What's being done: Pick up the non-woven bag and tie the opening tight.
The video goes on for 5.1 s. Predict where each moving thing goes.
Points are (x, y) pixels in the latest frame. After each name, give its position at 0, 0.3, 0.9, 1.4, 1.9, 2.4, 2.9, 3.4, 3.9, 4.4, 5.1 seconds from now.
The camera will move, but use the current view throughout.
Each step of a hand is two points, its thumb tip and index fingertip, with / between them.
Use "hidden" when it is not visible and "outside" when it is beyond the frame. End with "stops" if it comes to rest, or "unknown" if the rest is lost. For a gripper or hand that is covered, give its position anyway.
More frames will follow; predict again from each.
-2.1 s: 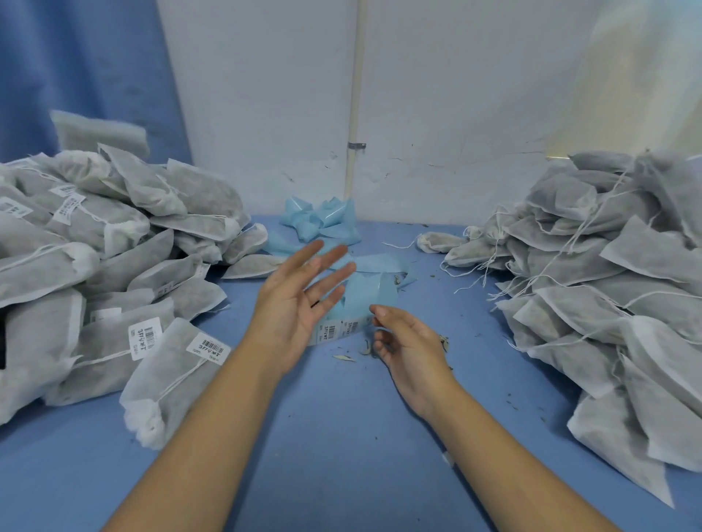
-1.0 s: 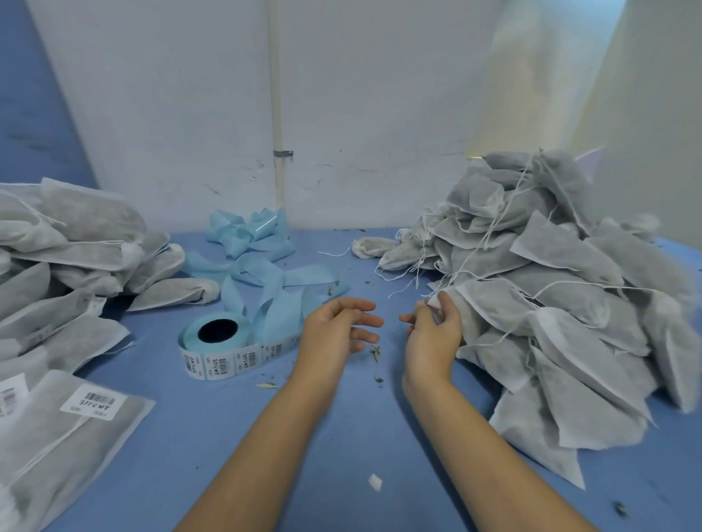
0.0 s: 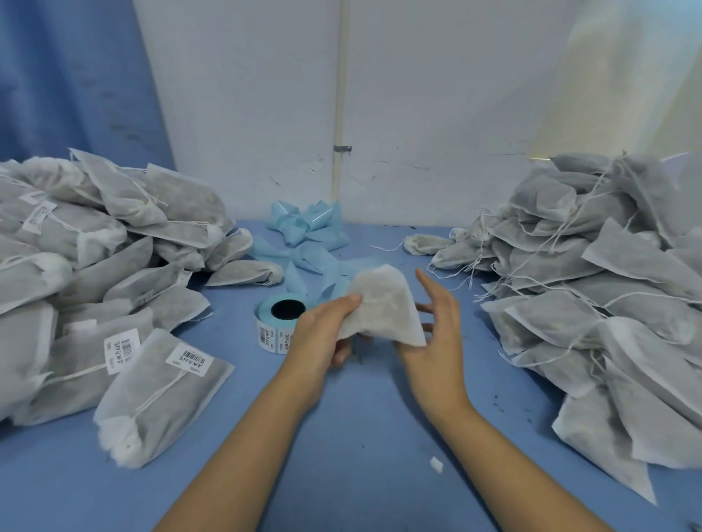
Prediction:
white non-woven drawstring bag: (384, 306) (444, 291) (411, 302) (388, 301) (404, 306) (406, 305) (400, 306) (377, 303) (375, 308) (386, 323) (390, 317)
left hand: (354, 294)/(351, 321) (338, 300)/(357, 307) (378, 322)/(378, 330) (368, 327)/(380, 302) (370, 349)/(391, 316) (374, 324)/(377, 326) (367, 359)/(372, 350) (375, 314)/(378, 318) (382, 318)/(380, 327) (373, 313)/(373, 316) (377, 317)/(382, 325)
right hand: (392, 324)/(405, 278) (422, 298)/(419, 291) (408, 305)/(393, 303) (376, 318)/(365, 322) (385, 318)/(381, 312) (389, 314)/(379, 319) (394, 320)/(400, 338) (392, 340)/(381, 308) (391, 319)/(380, 313) (387, 318)/(386, 310) (376, 329)/(379, 331)

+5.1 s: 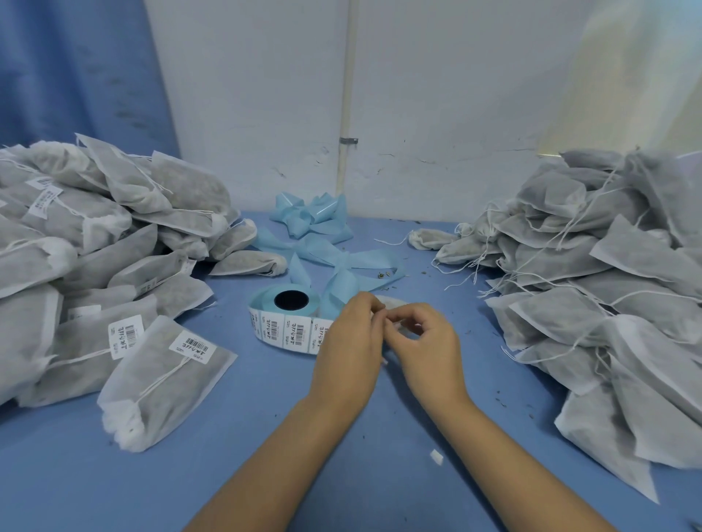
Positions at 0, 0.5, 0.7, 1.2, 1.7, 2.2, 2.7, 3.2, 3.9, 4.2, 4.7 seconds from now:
white non-woven drawstring bag: (394, 308) (386, 302) (383, 303) (381, 305) (382, 304) (379, 293) (368, 281) (368, 284) (336, 261) (331, 262) (342, 342)
roll of barcode labels on blue backing strip: (291, 316) (291, 316) (291, 316) (291, 316) (291, 316) (291, 316) (291, 316) (291, 316) (291, 316) (271, 319) (285, 307)
left hand: (381, 309)/(385, 317) (387, 313)/(396, 316) (387, 314)/(394, 320) (383, 315)/(389, 319) (384, 323)/(390, 318) (355, 292)/(360, 281) (335, 257)/(338, 253) (388, 297)/(380, 275) (348, 255)/(342, 254) (338, 255)/(332, 247) (333, 328)/(351, 322)
right hand: (379, 321)/(382, 323) (395, 316)/(391, 321) (404, 309)/(403, 313) (411, 305)/(411, 304) (414, 303)/(414, 304) (402, 305)/(408, 304) (386, 301)/(391, 302) (393, 302)/(394, 305) (354, 341)/(353, 338) (352, 356)/(350, 347) (385, 312)/(382, 306)

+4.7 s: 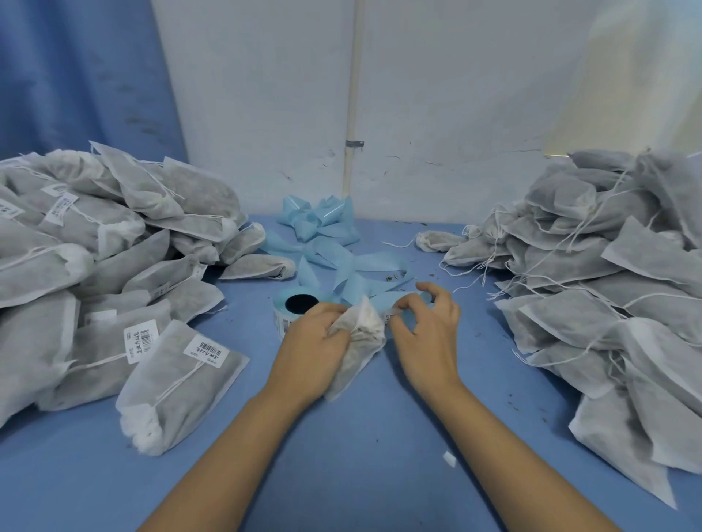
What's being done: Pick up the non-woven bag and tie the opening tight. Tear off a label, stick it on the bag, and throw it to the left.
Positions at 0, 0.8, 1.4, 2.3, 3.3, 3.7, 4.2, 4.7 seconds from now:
white non-woven drawstring bag: (353, 346) (346, 344) (339, 322) (348, 312) (366, 301) (175, 264) (224, 326) (224, 326)
white barcode label: hidden hidden (389, 304) (356, 343) (371, 319) (203, 257) hidden hidden
left hand: (344, 331)/(362, 325) (340, 344)/(354, 342) (334, 321)/(346, 307) (353, 311)/(363, 310) (361, 320)/(364, 336) (300, 283)/(300, 269) (414, 309)/(429, 310) (422, 321)/(438, 321)
right hand: (395, 316)/(391, 310) (377, 320)/(374, 310) (405, 312)/(401, 300) (333, 339)/(368, 296) (380, 300)/(367, 314) (382, 304)/(370, 313) (478, 314)/(511, 295) (504, 326)/(540, 306)

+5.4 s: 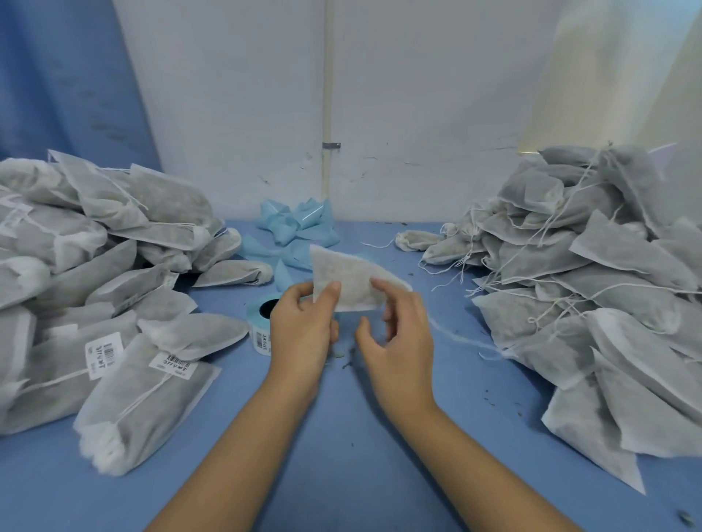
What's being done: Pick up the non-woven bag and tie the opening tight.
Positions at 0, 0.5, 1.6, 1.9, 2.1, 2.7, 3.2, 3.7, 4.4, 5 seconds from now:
white non-woven drawstring bag: (355, 281) (404, 294) (371, 302) (374, 303) (376, 302) (380, 302) (382, 300) (365, 287) (364, 312) (366, 323)
left hand: (334, 281)/(329, 287) (345, 325)/(352, 326) (357, 337)/(370, 309) (354, 353)/(373, 316) (354, 351)/(377, 312) (358, 329)/(360, 331) (348, 321)/(346, 327) (355, 324)/(369, 335) (376, 330)/(381, 347) (351, 316)/(359, 326)
right hand: (362, 320)/(365, 282) (405, 292)/(405, 312) (369, 315)/(355, 319) (365, 321)/(361, 321) (371, 320)/(365, 316) (370, 314)/(363, 321) (395, 309)/(378, 316) (383, 339)/(371, 312) (382, 313)/(375, 295) (357, 328)/(353, 332)

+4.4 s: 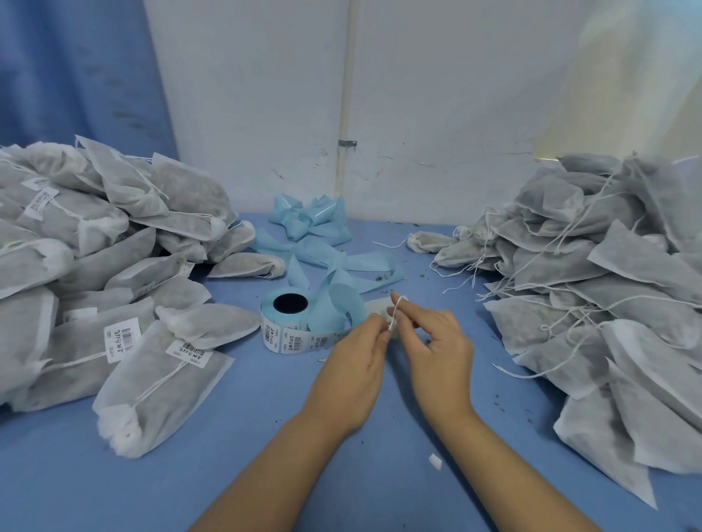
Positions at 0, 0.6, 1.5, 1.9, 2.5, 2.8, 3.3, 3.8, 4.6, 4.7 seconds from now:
white non-woven drawstring bag: (382, 310) (384, 321) (382, 314) (381, 314) (383, 324) (380, 305) (365, 301) (368, 300) (324, 301) (313, 310)
left hand: (390, 329)/(394, 346) (365, 314)/(374, 324) (373, 315)/(381, 323) (379, 321)/(387, 328) (361, 343)/(379, 312) (368, 297)/(367, 293) (330, 267)/(335, 262) (390, 313)/(346, 270) (334, 298)/(327, 287) (324, 311)/(318, 297)
right hand: (396, 312)/(390, 294) (371, 326)/(367, 329) (394, 319)/(393, 319) (412, 312)/(411, 311) (426, 309)/(421, 314) (424, 318)/(421, 311) (383, 316)/(393, 317) (391, 312)/(398, 318) (353, 326)/(353, 309) (338, 338)/(334, 309)

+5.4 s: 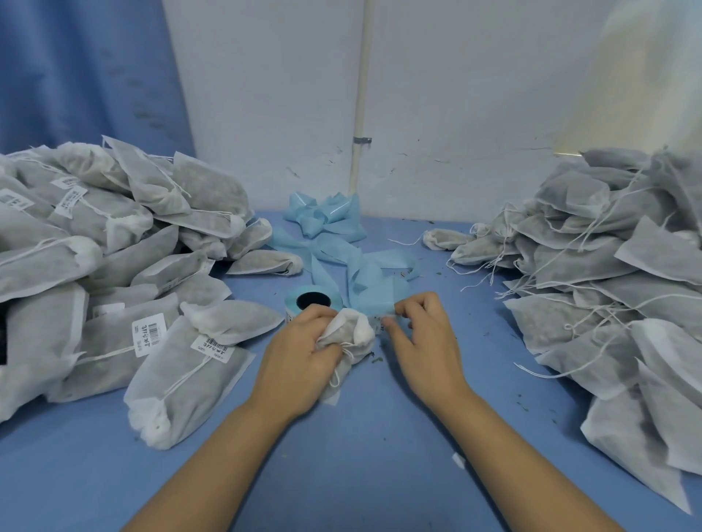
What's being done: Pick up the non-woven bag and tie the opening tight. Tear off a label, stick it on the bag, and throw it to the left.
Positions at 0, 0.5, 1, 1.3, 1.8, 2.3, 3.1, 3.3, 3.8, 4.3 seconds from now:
white non-woven drawstring bag: (344, 347) (346, 350) (347, 352) (346, 349) (346, 345) (343, 325) (340, 320) (348, 320) (355, 305) (199, 159)
white barcode label: hidden hidden hidden hidden (418, 303) (389, 321) (349, 347) (358, 345) (360, 324) hidden
left hand: (337, 345)/(349, 340) (343, 358)/(360, 338) (342, 358)/(364, 336) (345, 355)/(363, 332) (345, 349)/(360, 320) (349, 324)/(352, 306) (349, 314)/(352, 304) (364, 324)/(359, 306) (351, 323)/(357, 315) (295, 245)/(269, 220)
right hand: (385, 316)/(389, 321) (371, 332)/(371, 300) (368, 330)/(374, 306) (373, 326)/(379, 306) (423, 308)/(424, 302) (395, 319)/(405, 284) (333, 341)/(368, 303) (349, 334)/(365, 316) (369, 310)/(370, 308) (369, 313)/(368, 312)

